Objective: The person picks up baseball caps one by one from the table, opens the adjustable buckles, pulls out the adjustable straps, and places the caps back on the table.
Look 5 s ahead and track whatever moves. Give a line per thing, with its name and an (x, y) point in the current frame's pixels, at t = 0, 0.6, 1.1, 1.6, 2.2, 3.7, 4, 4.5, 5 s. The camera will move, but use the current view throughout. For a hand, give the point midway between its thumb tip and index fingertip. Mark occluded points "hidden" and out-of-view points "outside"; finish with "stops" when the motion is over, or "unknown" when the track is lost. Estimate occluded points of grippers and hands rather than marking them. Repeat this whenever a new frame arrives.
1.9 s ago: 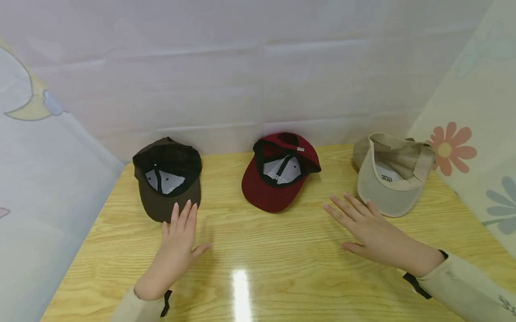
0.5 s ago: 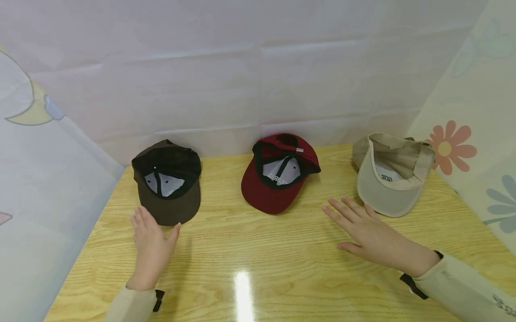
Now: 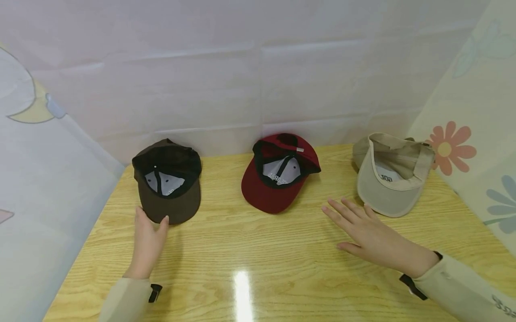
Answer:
dark brown baseball cap: (168, 181) (168, 181) (167, 181) (172, 185) (176, 184) (203, 180) (210, 179) (221, 181) (232, 181)
left hand: (153, 212) (155, 209) (157, 212) (160, 217) (165, 220) (195, 223) (202, 222) (211, 224) (219, 224)
right hand: (334, 228) (334, 230) (334, 230) (333, 232) (332, 233) (325, 223) (322, 222) (318, 220) (316, 220)

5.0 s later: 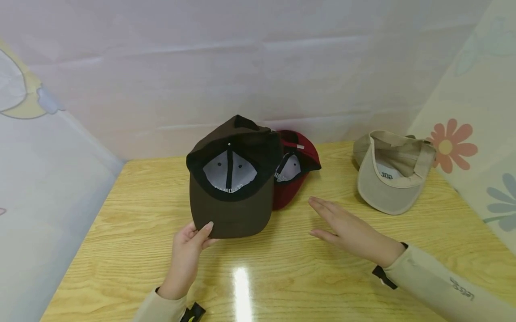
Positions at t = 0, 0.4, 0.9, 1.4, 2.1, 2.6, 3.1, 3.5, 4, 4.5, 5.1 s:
dark brown baseball cap: (232, 177) (239, 178) (248, 179) (256, 181) (267, 185) (273, 186) (273, 186) (275, 194) (277, 195) (281, 196) (282, 195)
left hand: (219, 221) (223, 223) (228, 227) (234, 229) (242, 231) (246, 232) (250, 235) (245, 227) (233, 219) (238, 213) (243, 200)
right hand: (316, 217) (313, 215) (308, 213) (305, 210) (302, 205) (305, 200) (312, 201) (318, 198) (323, 198) (326, 197) (328, 193)

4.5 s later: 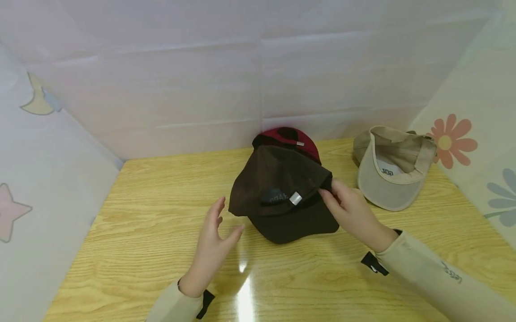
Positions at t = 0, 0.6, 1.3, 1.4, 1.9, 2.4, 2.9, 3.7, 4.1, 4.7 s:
dark brown baseball cap: (281, 194) (282, 193) (282, 200) (281, 200) (278, 204) (272, 202) (277, 203) (293, 191) (294, 187) (298, 189)
left hand: (238, 211) (243, 198) (248, 206) (246, 202) (242, 193) (241, 192) (240, 191) (263, 198) (260, 181) (294, 171)
right hand: (326, 194) (328, 190) (330, 180) (329, 179) (320, 176) (300, 184) (304, 174) (314, 142) (317, 136) (311, 140)

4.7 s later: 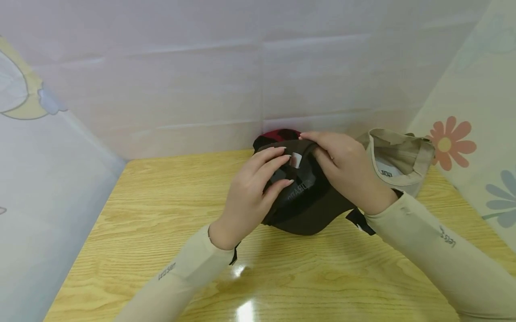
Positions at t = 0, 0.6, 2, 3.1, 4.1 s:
dark brown baseball cap: (300, 188) (297, 194) (294, 201) (292, 204) (284, 205)
left hand: (296, 170) (301, 170) (289, 186) (275, 172) (276, 160)
right hand: (312, 139) (311, 144) (305, 162) (293, 164) (300, 168)

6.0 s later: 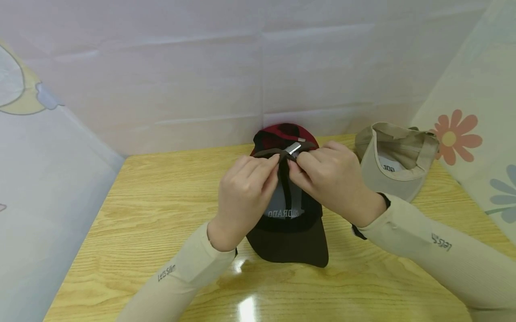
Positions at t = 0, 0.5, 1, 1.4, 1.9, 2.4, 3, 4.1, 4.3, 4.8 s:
left hand: (282, 160) (282, 161) (284, 159) (282, 161) (281, 161) (282, 162) (281, 161) (277, 163) (273, 164) (272, 184)
right hand: (307, 168) (308, 167) (307, 170) (308, 168) (306, 169) (308, 168) (308, 164) (314, 160) (317, 157) (320, 155)

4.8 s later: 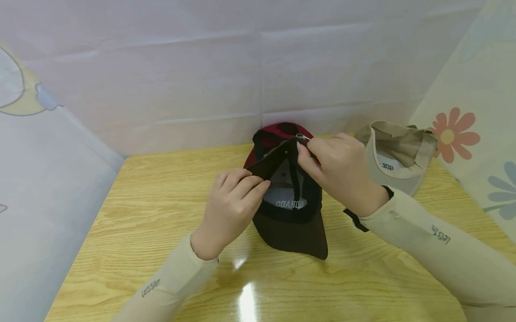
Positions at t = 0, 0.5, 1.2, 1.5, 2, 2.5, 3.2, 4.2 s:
dark brown baseball cap: (289, 198) (290, 196) (288, 194) (287, 194) (286, 193) (285, 193) (280, 191) (272, 183)
left hand: (270, 183) (274, 188) (254, 185) (251, 187) (250, 192) (251, 200) (244, 198) (233, 190)
right hand: (318, 154) (320, 152) (322, 153) (322, 153) (320, 154) (319, 156) (313, 163) (311, 166)

